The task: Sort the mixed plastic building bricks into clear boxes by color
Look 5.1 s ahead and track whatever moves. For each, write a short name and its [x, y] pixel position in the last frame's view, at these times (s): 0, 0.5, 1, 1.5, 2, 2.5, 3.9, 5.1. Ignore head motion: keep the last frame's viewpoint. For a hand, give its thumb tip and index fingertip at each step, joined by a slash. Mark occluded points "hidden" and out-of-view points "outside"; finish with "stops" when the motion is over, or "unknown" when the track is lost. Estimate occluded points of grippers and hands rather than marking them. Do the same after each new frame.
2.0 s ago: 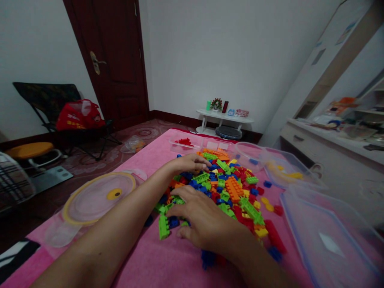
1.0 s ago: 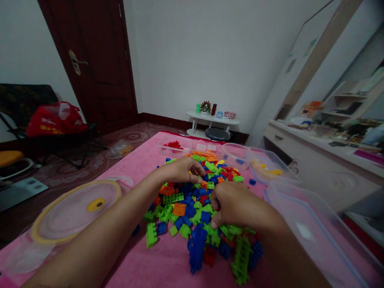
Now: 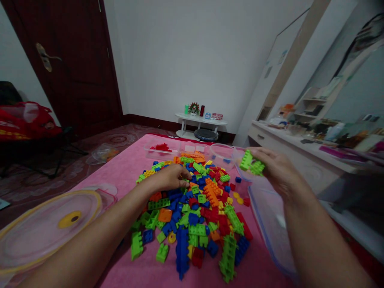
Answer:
first bunch of green bricks: [252, 164] [278, 213] [278, 219] stops
second bunch of green bricks: hidden hidden hidden [200, 168] [206, 165] [221, 159] [211, 166] [291, 217]
left hand: [189, 186]/[191, 181] [190, 187]/[193, 181] [188, 190]/[192, 185] [190, 168]/[196, 163] [203, 164]/[204, 164] [191, 159]/[196, 155] [180, 163]/[184, 163] [204, 169]/[204, 169]
right hand: [249, 152]/[245, 153] [268, 193]/[270, 194] [223, 166]/[221, 160] [222, 174]/[223, 169] [210, 166]/[209, 160] [210, 160]/[214, 157] [202, 165]/[205, 160] [272, 199]/[277, 188]

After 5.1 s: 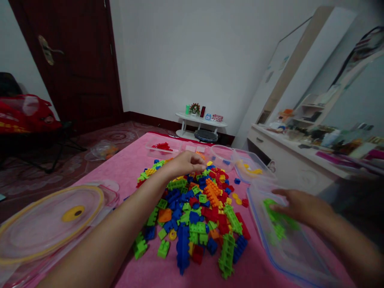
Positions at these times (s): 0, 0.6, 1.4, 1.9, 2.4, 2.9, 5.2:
second bunch of green bricks: [287, 218] [279, 204] stops
long orange bricks: [212, 192] [203, 188] [202, 163] [205, 173] [240, 162] [247, 160] [245, 155]
left hand: [206, 169]/[206, 170] [170, 159]/[173, 153] [194, 159]/[196, 155] [201, 165]/[204, 164] [202, 158]/[203, 158] [198, 155]/[201, 156] [205, 187]/[207, 175]
right hand: [270, 201]/[274, 191] [210, 192]/[200, 181] [210, 163]/[209, 161] [206, 161]/[205, 159] [240, 157]/[238, 156] [253, 142]/[244, 142] [249, 160]/[245, 158]

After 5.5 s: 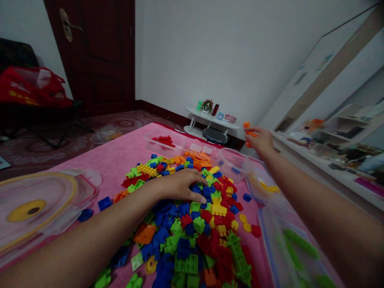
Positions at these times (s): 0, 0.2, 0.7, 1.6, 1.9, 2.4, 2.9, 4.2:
long orange bricks: [249, 130] [206, 137] [198, 154] stops
bunch of yellow bricks: hidden hidden hidden [220, 207] [236, 194] [248, 178] [243, 176] [212, 182]
left hand: [206, 204]/[210, 187] [206, 204]/[209, 186] [190, 188]/[199, 177] [203, 192]/[209, 188] [217, 223]/[226, 226] [208, 223]/[219, 215] [205, 226]/[217, 219] [204, 183]/[227, 163]
right hand: [247, 135]/[245, 130] [208, 143]/[202, 139] [203, 154]/[201, 149] [214, 214]/[217, 201] [227, 199]/[226, 197] [228, 170]/[229, 175] [226, 165]/[228, 172] [211, 168]/[210, 162]

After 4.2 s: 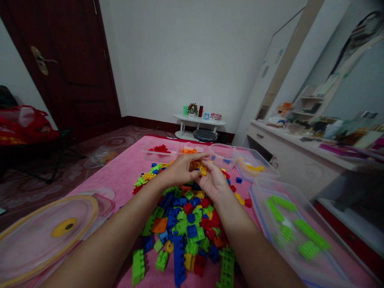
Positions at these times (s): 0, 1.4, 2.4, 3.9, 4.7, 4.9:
bunch of yellow bricks: [201, 169] [246, 166] [250, 163] stops
bunch of blue bricks: hidden hidden hidden [201, 168] [172, 198] [170, 202]
left hand: [198, 173]/[212, 155] [186, 161]/[193, 153] [186, 169]/[188, 168] [199, 168]/[194, 174] [186, 152]/[187, 150] [182, 150]/[184, 148]
right hand: [201, 161]/[199, 157] [242, 146]/[241, 145] [211, 172]/[212, 172] [197, 172]/[193, 164] [169, 200]/[164, 197] [168, 203]/[162, 196]

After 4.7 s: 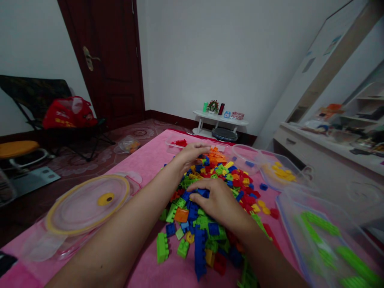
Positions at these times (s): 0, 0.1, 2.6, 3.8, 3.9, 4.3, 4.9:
bunch of blue bricks: [200, 193] [195, 195] [261, 145] [251, 160] stops
bunch of red bricks: hidden hidden hidden [223, 175] [223, 170] [244, 159] [209, 164]
left hand: [212, 149]/[212, 148] [208, 147]/[209, 145] [214, 138]/[216, 139] [206, 150]/[208, 150] [207, 164]/[212, 158] [207, 173]/[213, 173] [214, 156]/[217, 155]
right hand: [194, 193]/[189, 190] [192, 196]/[185, 189] [272, 130]/[262, 137] [220, 174]/[223, 177] [220, 166]/[222, 167] [250, 155]/[245, 158] [240, 183]/[237, 179]

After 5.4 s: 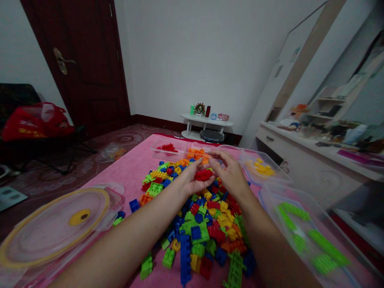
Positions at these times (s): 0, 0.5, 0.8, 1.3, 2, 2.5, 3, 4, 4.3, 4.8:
bunch of red bricks: [203, 174] [191, 166] [193, 172] [202, 176] hidden hidden [167, 147] stops
third bunch of green bricks: hidden hidden hidden hidden [178, 187] [178, 187] [196, 179] [215, 179] [216, 183] [210, 183]
left hand: [204, 159]/[212, 162] [199, 157]/[199, 156] [202, 161]/[205, 161] [213, 161]/[214, 168] unknown
right hand: [212, 160]/[210, 153] [221, 184]/[221, 179] [228, 186]/[225, 183] [212, 166]/[213, 162] [212, 176]/[211, 172] [191, 188]/[185, 177] [193, 183]/[190, 177] [208, 170]/[208, 170] [219, 170]/[221, 164] [210, 191]/[210, 181]

